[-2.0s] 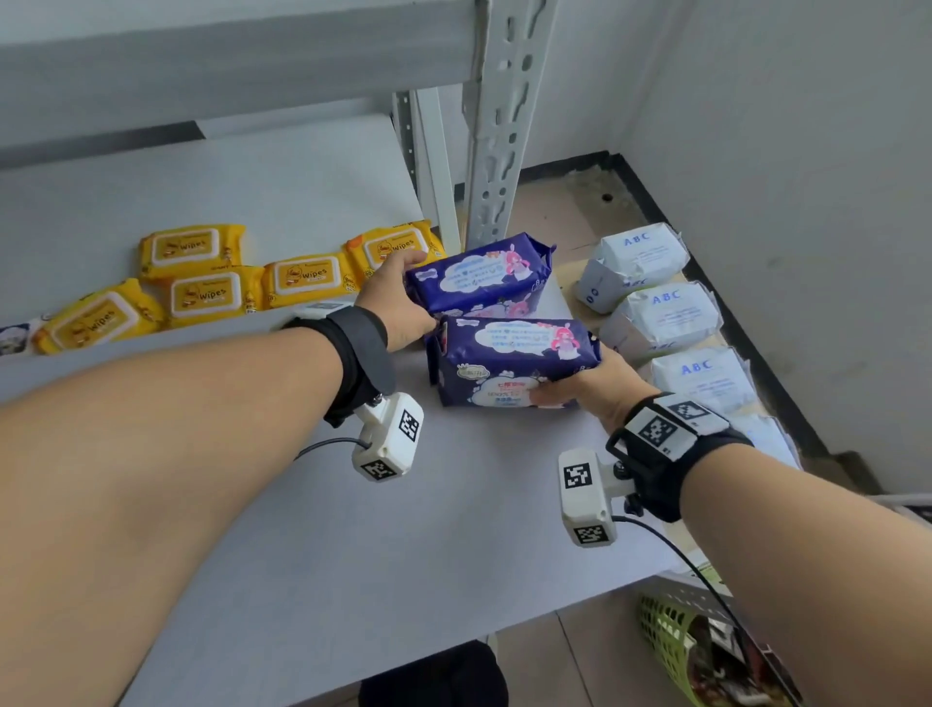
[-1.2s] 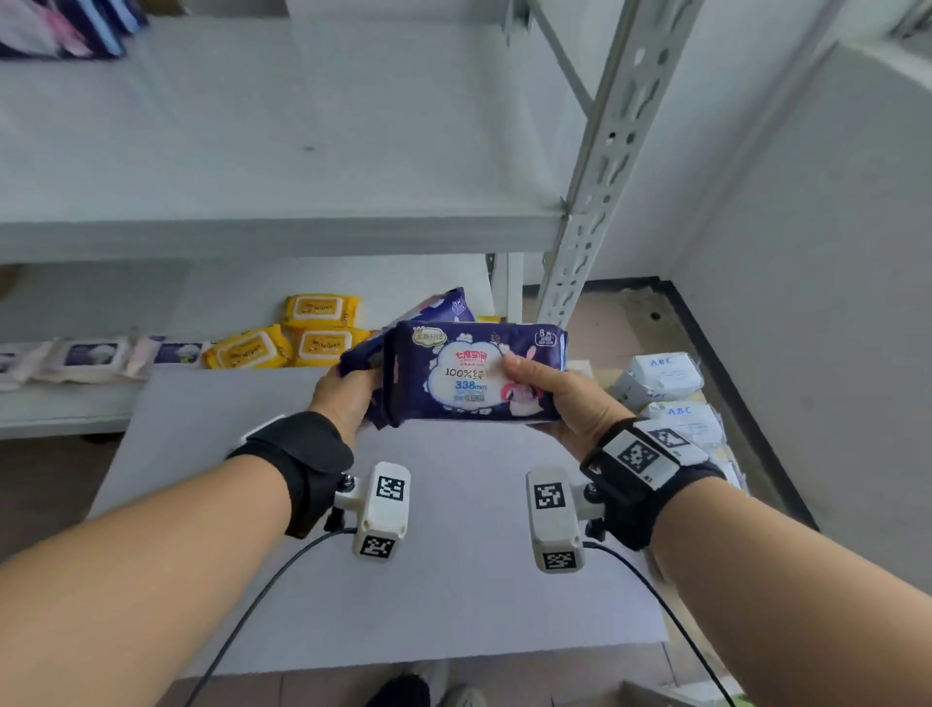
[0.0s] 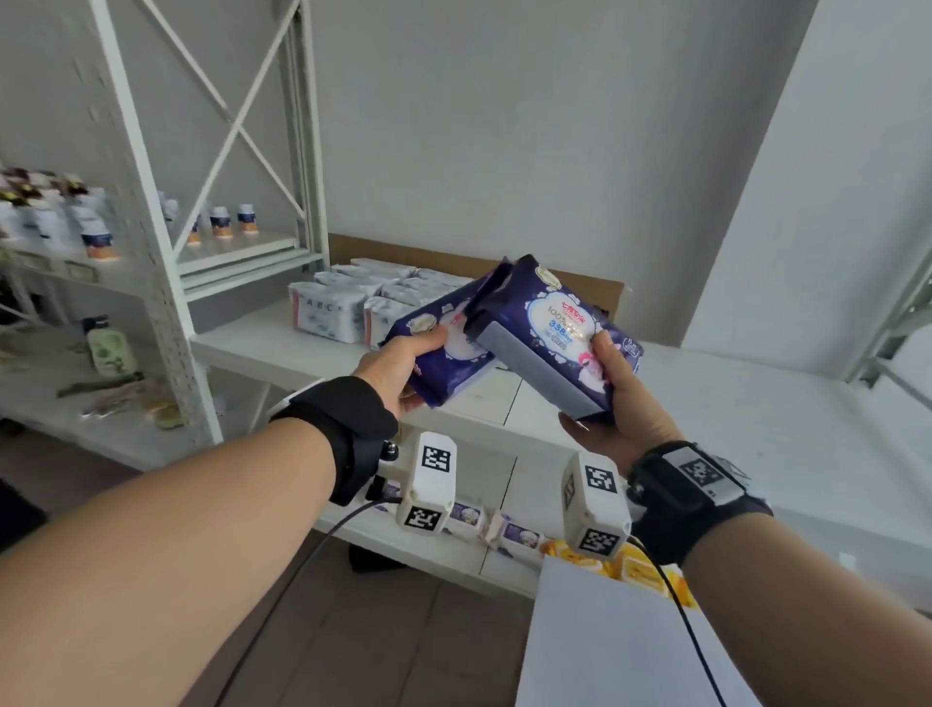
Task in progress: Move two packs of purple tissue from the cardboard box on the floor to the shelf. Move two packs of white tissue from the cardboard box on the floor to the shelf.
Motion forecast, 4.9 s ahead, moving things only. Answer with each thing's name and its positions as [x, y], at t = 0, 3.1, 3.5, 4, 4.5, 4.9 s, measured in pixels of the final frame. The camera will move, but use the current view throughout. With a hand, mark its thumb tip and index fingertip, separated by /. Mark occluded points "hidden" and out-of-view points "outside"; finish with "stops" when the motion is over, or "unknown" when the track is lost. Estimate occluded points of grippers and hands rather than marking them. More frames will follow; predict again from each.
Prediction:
purple tissue pack: [444, 341] [574, 331] stops
purple tissue pack: [550, 338] [568, 353] stops
left hand: [452, 330]/[440, 342] [565, 301]/[570, 305] [545, 276]/[551, 266] [632, 430]/[639, 417] outside outside
right hand: [594, 333]/[561, 348] [590, 352]/[607, 346] [617, 335]/[628, 329] [708, 542]/[731, 537] outside outside

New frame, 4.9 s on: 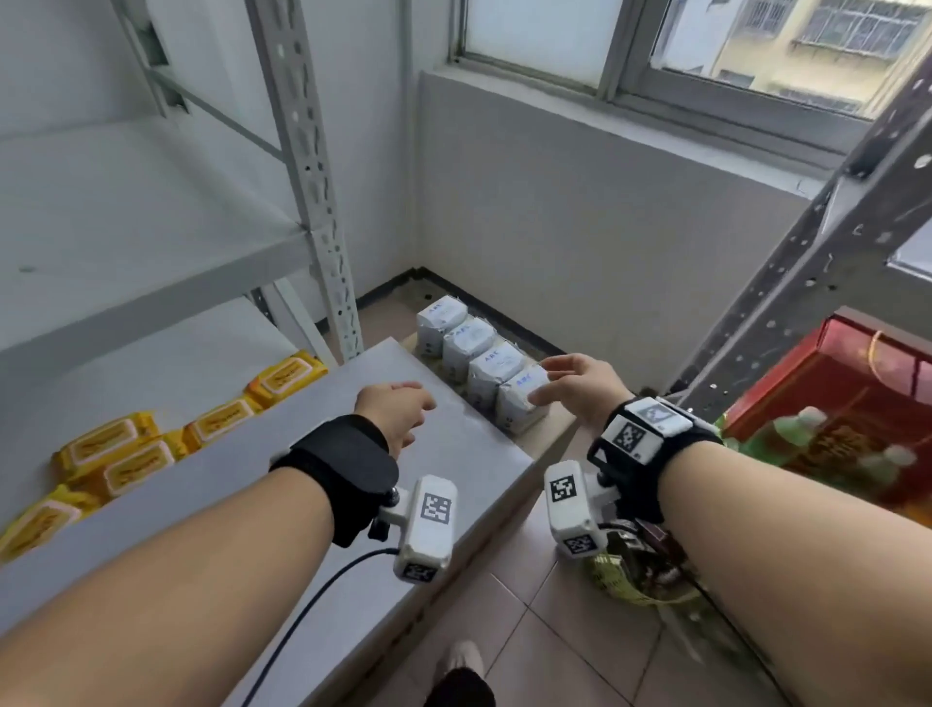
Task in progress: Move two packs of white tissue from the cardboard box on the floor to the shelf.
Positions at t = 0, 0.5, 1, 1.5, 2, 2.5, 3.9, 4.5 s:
white ABC tissue pack: [523, 398] [523, 398] [527, 389] [530, 392] [532, 402] [535, 404] outside hidden
left hand: [427, 403]/[425, 388] [500, 376]/[457, 376] [508, 378]/[464, 372] [502, 381]/[464, 367] [511, 381]/[472, 362] [519, 382]/[482, 354] unknown
right hand: [527, 402]/[536, 369] [564, 401]/[565, 367] [551, 408]/[532, 366] [541, 413]/[524, 378] [548, 423]/[528, 390] [551, 424]/[531, 392] outside unknown

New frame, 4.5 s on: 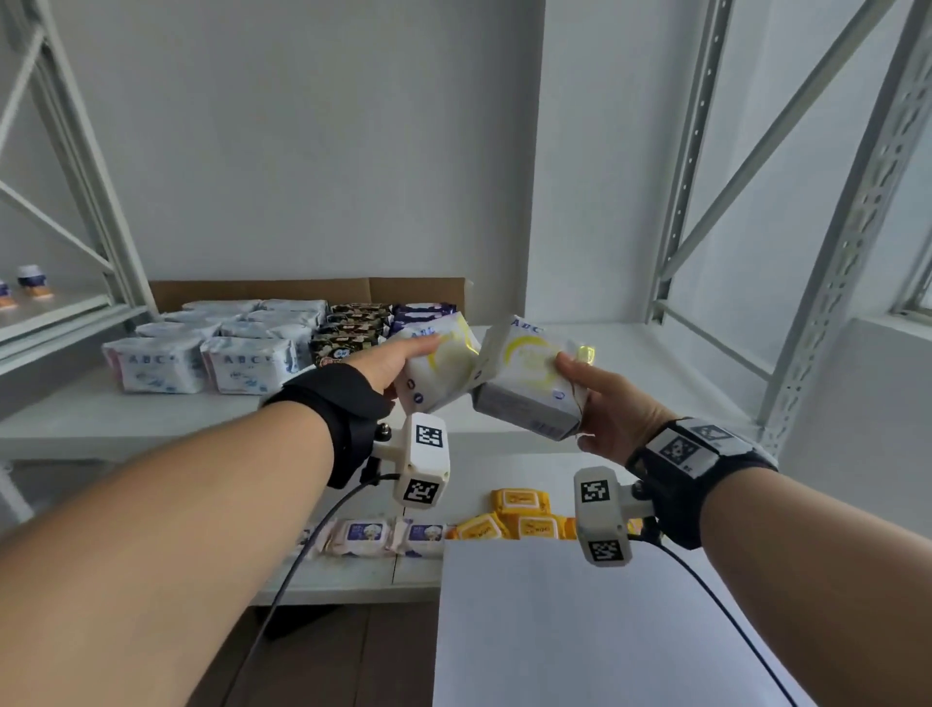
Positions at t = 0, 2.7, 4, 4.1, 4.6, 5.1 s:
white ABC tissue pack: [435, 363] [492, 316] hidden hidden hidden hidden
white ABC tissue pack: [530, 376] [489, 331] stops
left hand: [439, 336]/[427, 356] [485, 304]/[486, 304] [812, 569]/[782, 535] [827, 567]/[782, 530] [865, 563]/[794, 530] [868, 567]/[808, 523]
right hand: [550, 360]/[537, 392] [502, 340]/[517, 330] outside outside outside [911, 619]/[898, 573]

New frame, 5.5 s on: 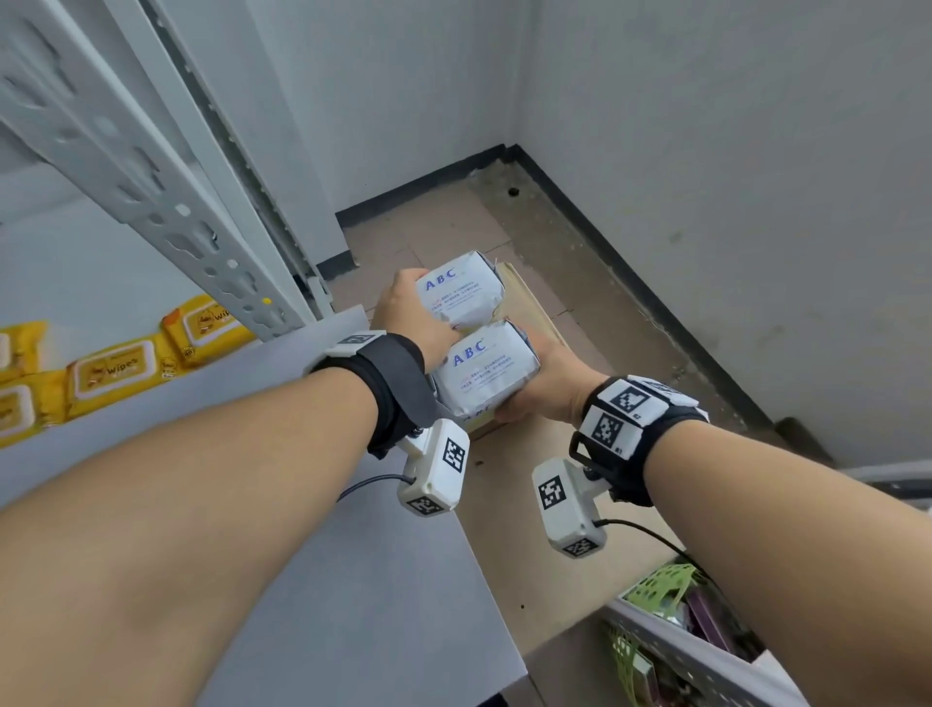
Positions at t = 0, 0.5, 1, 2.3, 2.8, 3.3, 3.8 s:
white ABC tissue pack: [459, 290] [398, 267] outside hidden hidden hidden hidden
left hand: [463, 326]/[429, 278] [425, 311]/[357, 276] outside unknown
right hand: [488, 417]/[479, 348] [486, 422]/[466, 368] unknown

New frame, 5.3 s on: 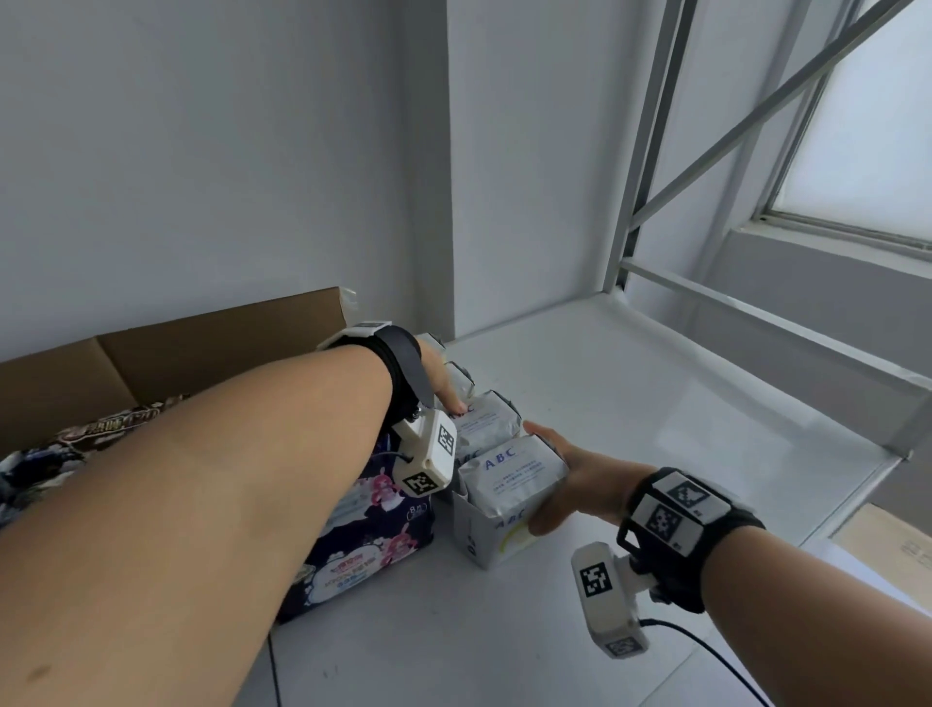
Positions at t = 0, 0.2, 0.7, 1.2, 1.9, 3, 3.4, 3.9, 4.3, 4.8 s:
white ABC tissue pack: [507, 496] [503, 494] [501, 474] [501, 474] [501, 474] [501, 474] [501, 474] hidden hidden hidden
left hand: [469, 411]/[435, 380] [463, 407]/[427, 378] [424, 360]/[381, 346] [320, 428]/[294, 388] [190, 431]/[163, 398] outside outside outside outside outside
right hand: [540, 537]/[516, 433] [534, 536]/[491, 446] [513, 490]/[516, 385] [364, 571]/[329, 441] [193, 637]/[169, 479] outside outside outside unknown

